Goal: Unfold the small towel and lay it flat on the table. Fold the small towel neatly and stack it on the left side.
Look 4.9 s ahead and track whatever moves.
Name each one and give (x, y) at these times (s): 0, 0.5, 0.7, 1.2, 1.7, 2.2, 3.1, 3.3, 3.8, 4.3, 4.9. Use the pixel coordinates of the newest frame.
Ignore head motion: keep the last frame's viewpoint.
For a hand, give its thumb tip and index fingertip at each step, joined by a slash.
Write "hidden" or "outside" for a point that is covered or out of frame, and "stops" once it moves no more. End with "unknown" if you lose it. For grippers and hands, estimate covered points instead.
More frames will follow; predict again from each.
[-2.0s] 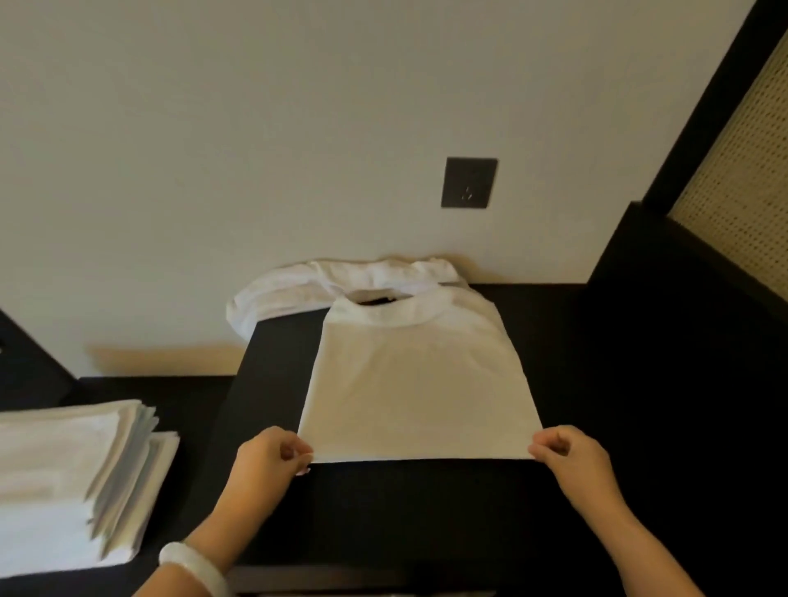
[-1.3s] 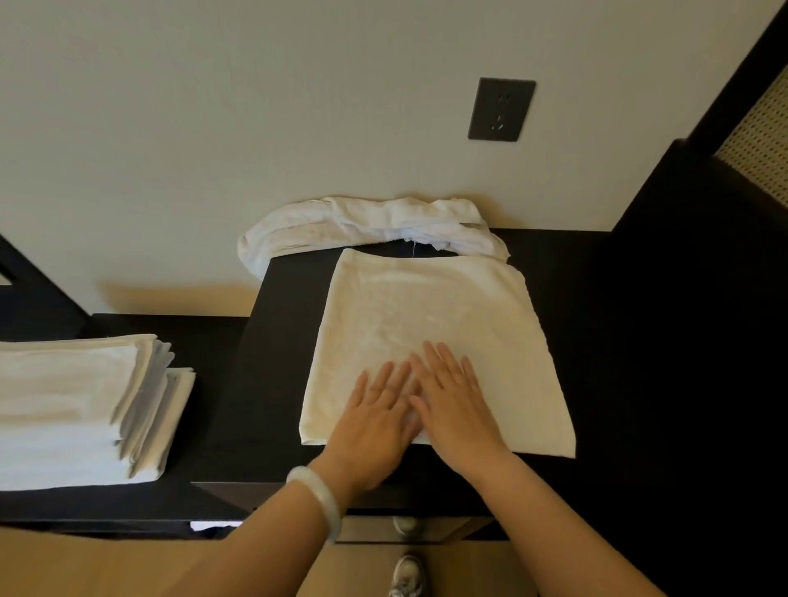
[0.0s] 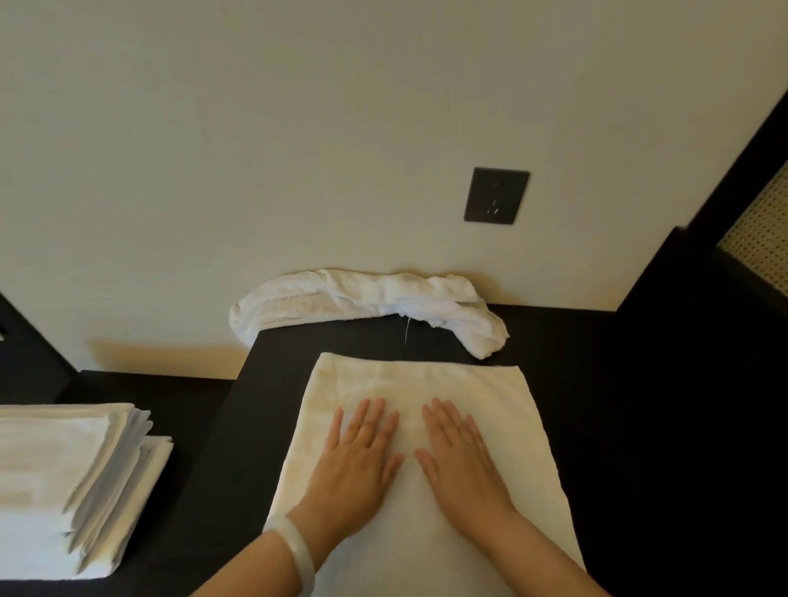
small white towel: (416, 468) (410, 435) (415, 436) (417, 436) (418, 440) (413, 437) (417, 472) (413, 479) (417, 478) (420, 446) (417, 460)
left hand: (392, 454)/(383, 428) (354, 375)/(340, 346) (405, 400)/(401, 377) (376, 396)/(370, 370) (406, 412)/(403, 384) (401, 432)/(399, 400) (365, 460)/(351, 437) (366, 516)/(366, 467) (351, 528)/(343, 464) (392, 521)/(389, 463) (298, 575)/(315, 539)
right hand: (423, 448)/(426, 393) (467, 375)/(485, 346) (418, 398)/(422, 383) (463, 395)/(471, 362) (430, 401)/(433, 377) (422, 425)/(426, 400) (475, 442)/(497, 429) (428, 511)/(441, 474) (481, 523)/(499, 464) (433, 510)/(444, 448) (507, 583)/(490, 538)

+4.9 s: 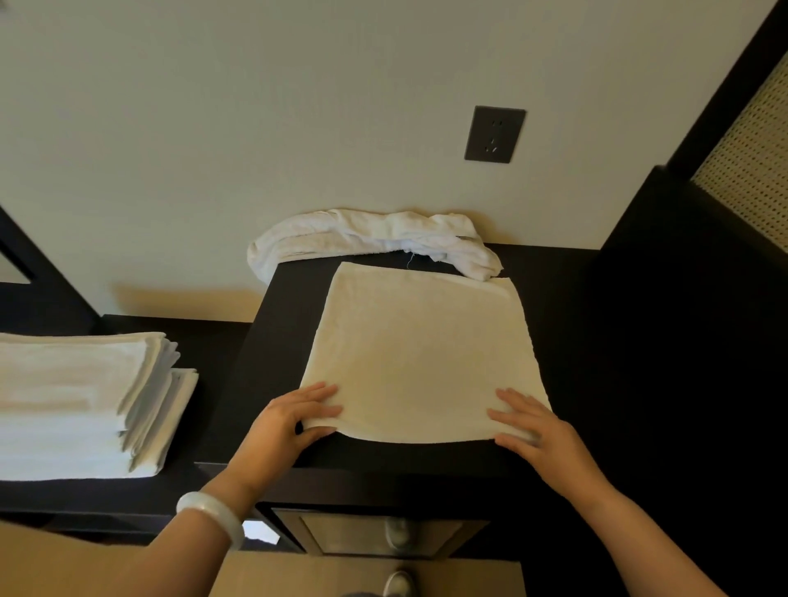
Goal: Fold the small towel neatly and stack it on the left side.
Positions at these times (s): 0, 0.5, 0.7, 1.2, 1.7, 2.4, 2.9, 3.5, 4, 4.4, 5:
small white towel: (425, 351) (420, 367) (416, 363) (418, 347) (417, 341) (404, 346) (400, 347) (411, 344) (416, 338) (413, 336) (410, 336)
left hand: (332, 433)/(344, 408) (322, 358)/(324, 369) (338, 346)/(329, 342) (329, 295)/(335, 297) (323, 287)/(330, 287) (473, 333)/(487, 314) (483, 341)/(494, 317) (311, 329)/(295, 308) (313, 361)/(306, 356) (320, 358)/(317, 360) (303, 340)/(296, 329)
right hand: (497, 442)/(485, 409) (517, 371)/(511, 372) (494, 349)/(504, 342) (500, 308)/(498, 308) (501, 290)/(499, 297) (510, 326)/(527, 317) (506, 327)/(515, 311) (440, 315)/(435, 292) (304, 323)/(304, 301) (301, 321)/(304, 301) (326, 304)/(328, 283)

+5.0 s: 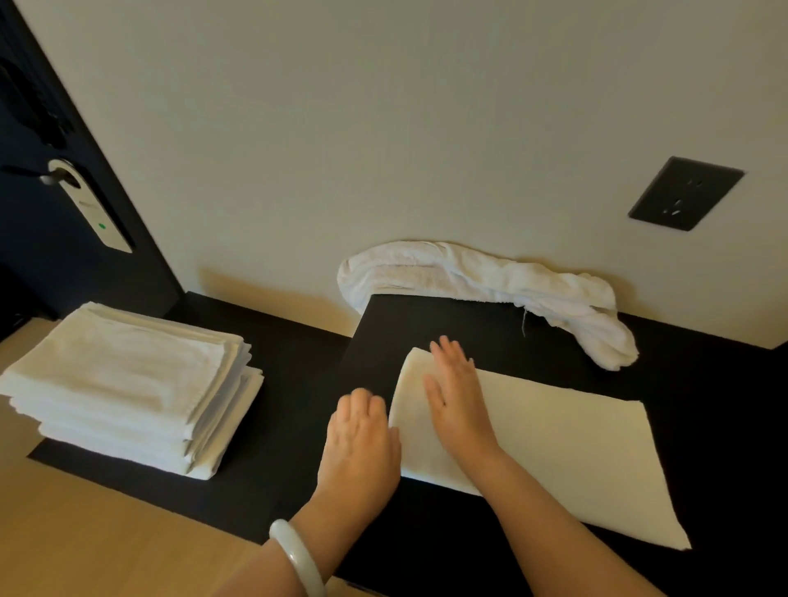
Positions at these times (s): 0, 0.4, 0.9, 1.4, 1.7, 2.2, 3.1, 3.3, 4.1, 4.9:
small white towel: (529, 443) (518, 442) (515, 439) (516, 439) (518, 436) (515, 420) (526, 416) (525, 414) (501, 399) (161, 387)
left hand: (399, 418)/(390, 396) (471, 415)/(465, 371) (466, 418)/(461, 378) (471, 415)/(469, 371) (469, 401)/(453, 356) (476, 387)/(459, 346) (446, 422)/(445, 436) (434, 411)/(432, 411) (410, 364)/(397, 361) (45, 341)/(56, 347)
right hand: (427, 370)/(431, 340) (507, 426)/(513, 380) (484, 433)/(490, 397) (542, 430)/(552, 385) (616, 426)/(647, 398) (574, 404)/(595, 372) (591, 505)/(571, 491) (599, 476)/(590, 468) (616, 407)/(608, 402) (230, 353)/(231, 349)

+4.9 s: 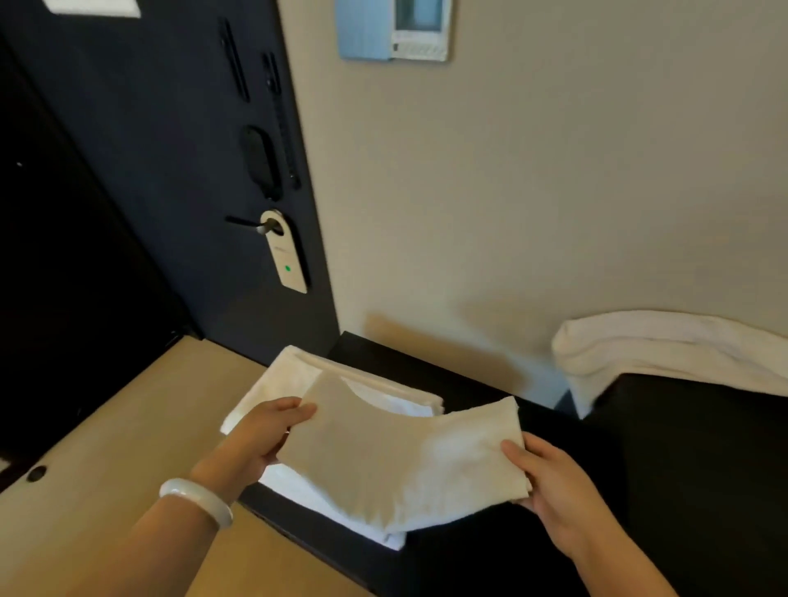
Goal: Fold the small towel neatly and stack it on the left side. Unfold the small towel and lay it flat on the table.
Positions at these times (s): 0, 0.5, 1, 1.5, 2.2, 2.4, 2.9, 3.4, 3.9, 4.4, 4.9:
small white towel: (406, 462) (314, 412) (317, 409) (322, 419) (327, 414) outside stops
small white towel: (714, 342) (714, 342) (714, 342) (714, 342) (714, 342) (714, 342) (714, 342) (714, 342) (692, 370) outside (778, 458)
white towel with loose threads: (597, 367) (597, 367) (597, 367) (597, 367) (597, 367) (597, 367) (597, 367) (597, 367) (597, 367) outside outside
left hand: (317, 406)/(318, 410) (264, 379)/(266, 385) (257, 367)/(261, 360) (258, 400)/(273, 392) (312, 427)/(311, 385) (324, 433)/(324, 384) (556, 434)/(558, 374) outside (724, 365)/(757, 319) outside outside
right hand: (504, 441)/(496, 434) (412, 442)/(413, 441) (415, 415)/(411, 407) (411, 452)/(423, 437) (373, 448)/(394, 410) (386, 443)/(405, 409) (602, 419)/(612, 372) outside outside outside outside

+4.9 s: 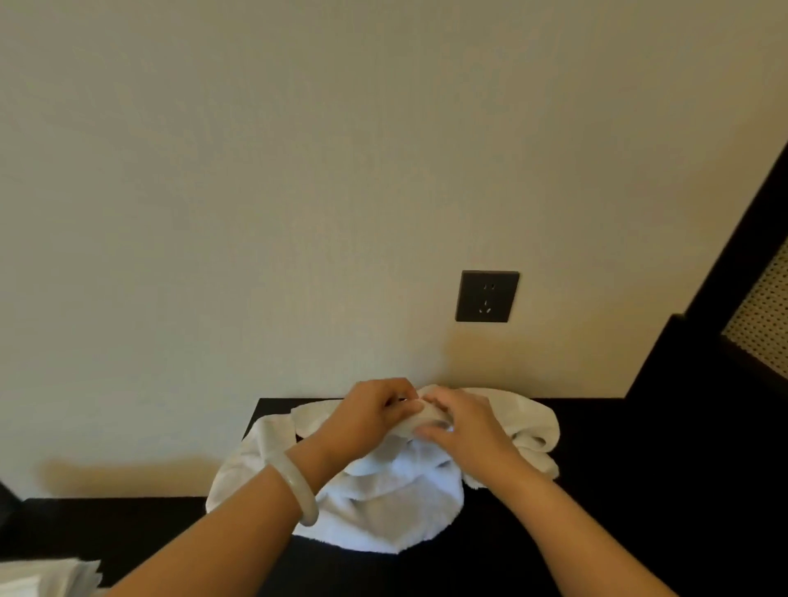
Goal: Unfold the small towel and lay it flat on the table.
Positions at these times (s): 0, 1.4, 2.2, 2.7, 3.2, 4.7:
small white towel: (406, 474) (417, 457) (397, 456) (413, 446) (435, 446) (436, 490)
left hand: (423, 402)/(419, 410) (369, 520)/(343, 486) (338, 509)/(304, 465) (316, 476)/(315, 471) (385, 470)/(399, 441) (351, 494)/(342, 474)
right hand: (414, 432)/(414, 409) (448, 527)/(466, 503) (422, 449)/(416, 452) (362, 475)/(349, 475) (400, 495)/(395, 490) (522, 477)/(525, 457)

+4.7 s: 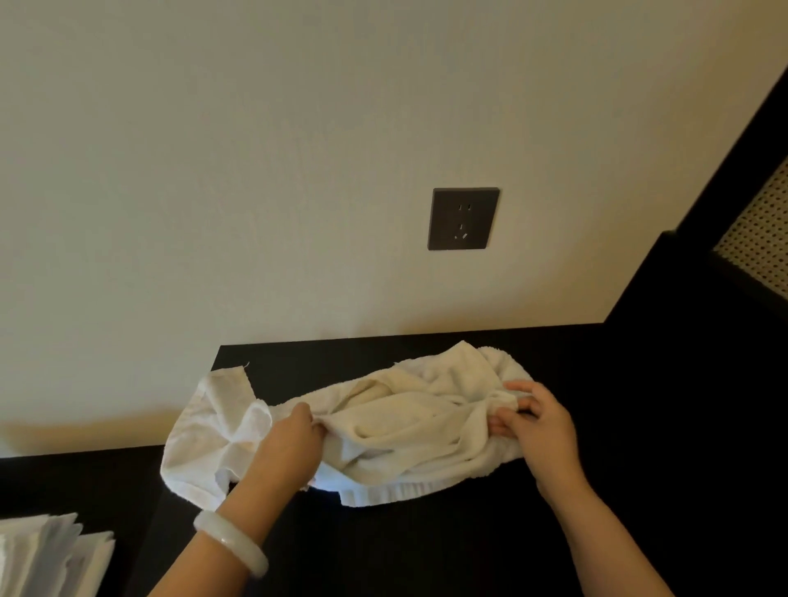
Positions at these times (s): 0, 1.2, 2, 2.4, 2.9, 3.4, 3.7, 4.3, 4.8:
small white towel: (412, 425) (399, 267) (389, 268) (385, 509) outside outside outside outside (397, 583)
left hand: (322, 437)/(313, 417) (144, 77)/(137, 89) (68, 181)/(71, 175) outside outside outside outside outside/(273, 586) (303, 570)/(287, 515)
right hand: (499, 408)/(503, 388) (687, 121)/(700, 104) (678, 232)/(669, 225) (544, 580)/(546, 590) outside outside outside outside/(497, 551) (471, 540)/(519, 491)

